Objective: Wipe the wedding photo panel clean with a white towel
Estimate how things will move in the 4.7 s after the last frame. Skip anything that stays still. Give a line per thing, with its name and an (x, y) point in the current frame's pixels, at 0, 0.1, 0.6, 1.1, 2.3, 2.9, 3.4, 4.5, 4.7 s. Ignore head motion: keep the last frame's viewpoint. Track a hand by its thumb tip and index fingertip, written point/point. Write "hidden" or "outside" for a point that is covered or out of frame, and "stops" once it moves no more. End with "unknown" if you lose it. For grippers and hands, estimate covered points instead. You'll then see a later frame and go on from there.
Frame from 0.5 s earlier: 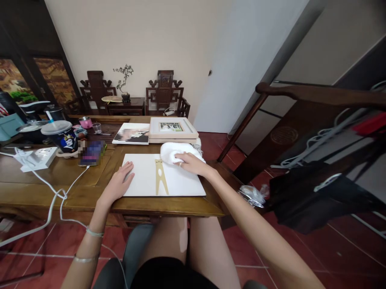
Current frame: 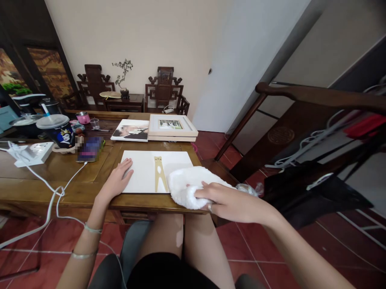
white towel: (194, 186) (190, 182) (173, 162) (172, 176) (165, 159) (165, 188) (161, 158) (142, 175) (153, 179)
left hand: (134, 170)/(135, 162) (134, 170)/(135, 162) (134, 170)/(135, 162) (135, 170)/(136, 162) (134, 170)/(134, 162) (133, 170)/(135, 162) (131, 170)/(135, 162) (117, 159)/(122, 150) (128, 164)/(130, 157)
right hand: (211, 204)/(203, 209) (206, 196)/(199, 201) (169, 174)/(159, 172) (179, 192)/(167, 195) (159, 171)/(150, 168) (166, 211)/(154, 210) (154, 173)/(146, 168) (138, 195)/(128, 193) (152, 200)/(142, 198)

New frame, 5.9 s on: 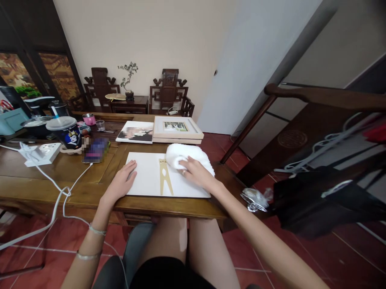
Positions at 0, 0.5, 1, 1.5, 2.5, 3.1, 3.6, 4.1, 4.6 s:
white towel: (187, 160) (191, 175) (185, 155) (198, 189) (197, 183) (188, 154) (197, 184) (187, 155) (195, 181)
right hand: (184, 170)/(177, 170) (199, 189)/(193, 191) (182, 163)/(184, 167) (212, 208)/(207, 207) (211, 201)/(205, 206) (185, 163)/(181, 166) (211, 201)/(203, 206) (185, 164)/(188, 166) (208, 195)/(209, 198)

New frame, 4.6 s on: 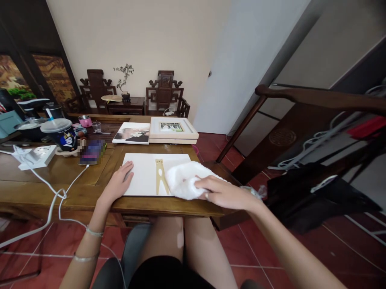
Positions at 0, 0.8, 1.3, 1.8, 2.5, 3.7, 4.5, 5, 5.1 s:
white towel: (190, 180) (183, 159) (188, 177) (181, 154) (186, 173) (186, 164) (188, 177) (183, 162) (186, 171)
right hand: (203, 194)/(204, 196) (185, 170)/(188, 171) (203, 192)/(207, 193) (179, 164)/(175, 166) (196, 185)/(199, 185) (191, 172)/(192, 173) (204, 190)/(207, 190) (184, 174)/(183, 177) (192, 185)/(190, 188)

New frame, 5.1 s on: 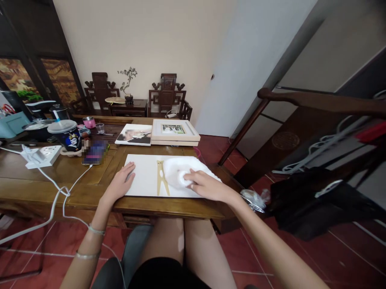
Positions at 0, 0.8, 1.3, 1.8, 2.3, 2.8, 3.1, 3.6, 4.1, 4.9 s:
white towel: (187, 173) (169, 156) (174, 157) (195, 190) (178, 157) (170, 154) (185, 156) (167, 178) (164, 162) (165, 173)
right hand: (193, 186)/(191, 190) (162, 161)/(160, 163) (174, 162)/(173, 165) (216, 207)/(213, 211) (174, 159)/(171, 160) (167, 158)/(164, 160) (179, 157)/(176, 159) (163, 199)/(152, 195) (161, 174)/(153, 173) (166, 187)/(157, 186)

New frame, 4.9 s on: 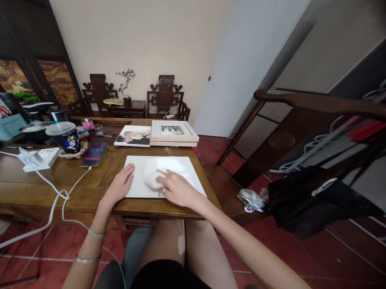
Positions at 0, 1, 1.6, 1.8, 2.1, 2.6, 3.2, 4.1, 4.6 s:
white towel: (165, 174) (161, 159) (170, 155) (188, 159) (194, 188) (182, 158) (196, 193) (191, 186) (188, 166)
right hand: (166, 188)/(157, 188) (156, 166)/(152, 168) (164, 155)/(162, 157) (185, 166)/(184, 170) (204, 205)/(197, 205) (178, 165)/(178, 169) (210, 214)/(201, 215) (203, 204)/(200, 210) (190, 174)/(193, 178)

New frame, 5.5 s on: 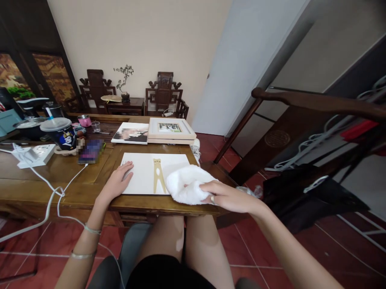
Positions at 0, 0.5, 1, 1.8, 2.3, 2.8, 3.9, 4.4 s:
white towel: (191, 184) (181, 154) (193, 189) (183, 165) (186, 171) (184, 172) (163, 183) (168, 159)
right hand: (206, 199)/(206, 203) (178, 160)/(181, 162) (209, 208)/(199, 211) (183, 178)/(179, 181) (194, 181)/(196, 184) (185, 185)/(180, 189) (172, 200)/(165, 205) (168, 165)/(166, 167)

